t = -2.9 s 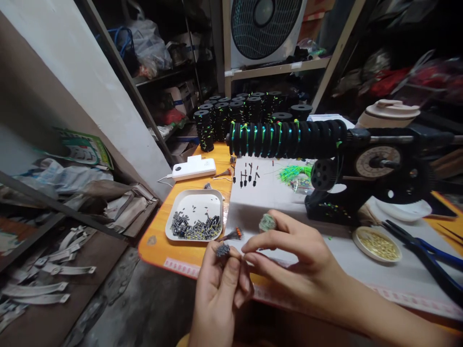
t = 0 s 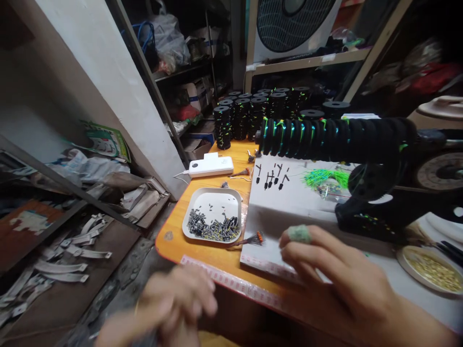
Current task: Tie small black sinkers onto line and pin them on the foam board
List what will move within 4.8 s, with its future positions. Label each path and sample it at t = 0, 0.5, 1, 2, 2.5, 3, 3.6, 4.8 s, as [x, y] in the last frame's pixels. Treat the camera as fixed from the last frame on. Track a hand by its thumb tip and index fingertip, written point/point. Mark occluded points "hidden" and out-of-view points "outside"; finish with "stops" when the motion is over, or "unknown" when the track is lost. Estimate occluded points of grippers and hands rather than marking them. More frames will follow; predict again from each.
gray bead stopper bundle: hidden hidden [235, 217] [236, 246] [236, 245] [229, 242] [222, 259] hidden
small black sinker: hidden hidden [257, 240] [265, 264] [268, 268] [271, 267] [276, 266] hidden
left hand: [168, 295]/[177, 310] [233, 217]/[233, 222] [260, 239]/[256, 227] [263, 258]/[265, 258] [266, 265]/[262, 255] [266, 256]/[254, 247] [258, 265]/[255, 273] unknown
right hand: [296, 262]/[281, 258] [284, 254]/[274, 261] [293, 264]/[305, 284] [296, 286]/[314, 300] [298, 288]/[315, 301] [286, 276]/[268, 256] [292, 270]/[275, 272] [284, 296]/[263, 294]

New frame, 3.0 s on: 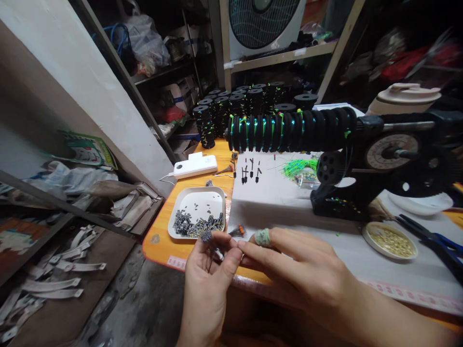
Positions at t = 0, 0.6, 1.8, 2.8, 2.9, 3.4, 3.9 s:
gray bead stopper bundle: [206, 237] [194, 253] hidden [235, 251] [222, 249] [225, 250] [232, 261]
left hand: [240, 246]/[230, 240] [226, 254]/[226, 263] unknown
right hand: [256, 262]/[239, 246] [259, 256]/[245, 259] [248, 280]/[234, 281] [254, 245]/[250, 255] [253, 248]/[250, 260] [249, 257]/[250, 260] [253, 254]/[252, 265]

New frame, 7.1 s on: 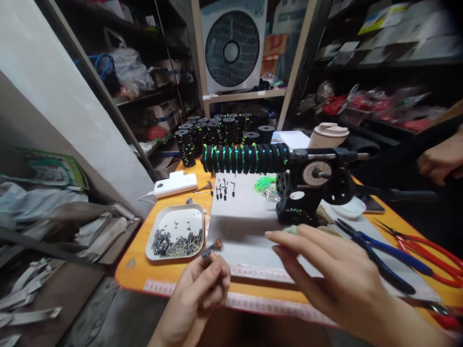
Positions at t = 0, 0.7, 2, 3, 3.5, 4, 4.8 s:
gray bead stopper bundle: [206, 254] [192, 275] [185, 273] hidden hidden [209, 252] [210, 259]
orange bead stopper bundle: [218, 245] [218, 245] [197, 261] hidden hidden hidden hidden
left hand: [222, 259]/[223, 278] [206, 262]/[209, 249] [204, 261]/[207, 270] unknown
right hand: [282, 249]/[268, 240] [231, 269]/[228, 273] [233, 255]/[225, 262] [224, 269]/[220, 268] unknown

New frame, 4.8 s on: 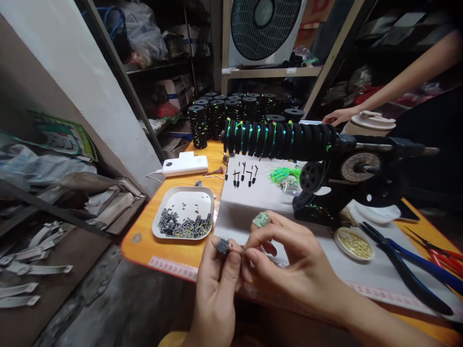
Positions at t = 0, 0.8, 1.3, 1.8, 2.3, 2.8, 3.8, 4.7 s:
gray bead stopper bundle: [223, 247] [205, 243] [210, 243] [217, 241] [207, 246] [76, 288] hidden [211, 237]
left hand: [238, 249]/[234, 250] [217, 246]/[219, 264] [221, 249]/[224, 263] [231, 246]/[230, 257] [219, 248]/[220, 257] [139, 245]/[119, 235] [203, 215]/[201, 221] [246, 239]/[236, 244]
right hand: [251, 247]/[249, 256] [250, 245]/[241, 255] [253, 241]/[242, 250] [248, 253]/[236, 249] [245, 253]/[238, 260] [261, 253]/[249, 256] [253, 241]/[250, 251] [255, 245]/[260, 255]

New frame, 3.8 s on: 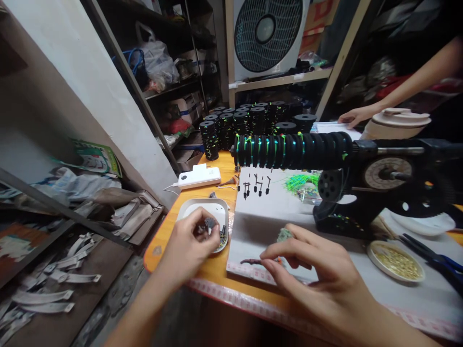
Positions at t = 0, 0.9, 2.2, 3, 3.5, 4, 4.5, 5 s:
gray bead stopper bundle: hidden [228, 252] [219, 259] [235, 251] [243, 246] [253, 253] [218, 263] [225, 264]
small black sinker: [205, 227] hidden [256, 263] hidden hidden hidden hidden hidden
left hand: [219, 228]/[217, 234] [263, 254]/[254, 259] [244, 264]/[247, 272] unknown
right hand: [271, 256]/[269, 267] [274, 261]/[279, 273] [275, 269]/[263, 274] [253, 301]/[238, 288] [267, 248]/[263, 254] [270, 249]/[262, 256] [267, 259]/[257, 262] [265, 258]/[253, 263]

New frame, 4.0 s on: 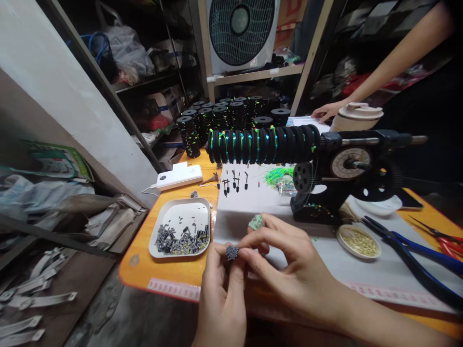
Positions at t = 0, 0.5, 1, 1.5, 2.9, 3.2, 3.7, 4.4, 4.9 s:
gray bead stopper bundle: [231, 253] [195, 269] [203, 268] [144, 281] [224, 259] [206, 261] [199, 271] [220, 273] [213, 272]
orange bead stopper bundle: hidden hidden hidden hidden [235, 252] [214, 253] [208, 261] [228, 263] [221, 263]
left hand: [245, 253]/[244, 255] [209, 264]/[214, 276] [215, 263]/[219, 280] [184, 254]/[181, 257] [241, 253]/[237, 254] [230, 256]/[229, 258] [224, 264]/[225, 269] [243, 263]/[240, 260] [237, 265]/[228, 257]
right hand: [247, 248]/[240, 256] [245, 258]/[235, 263] [243, 258]/[231, 264] [255, 249]/[248, 256] [246, 252]/[243, 256] [245, 249]/[246, 260] [247, 244]/[247, 256] [250, 258]/[241, 261] [247, 268]/[241, 274]

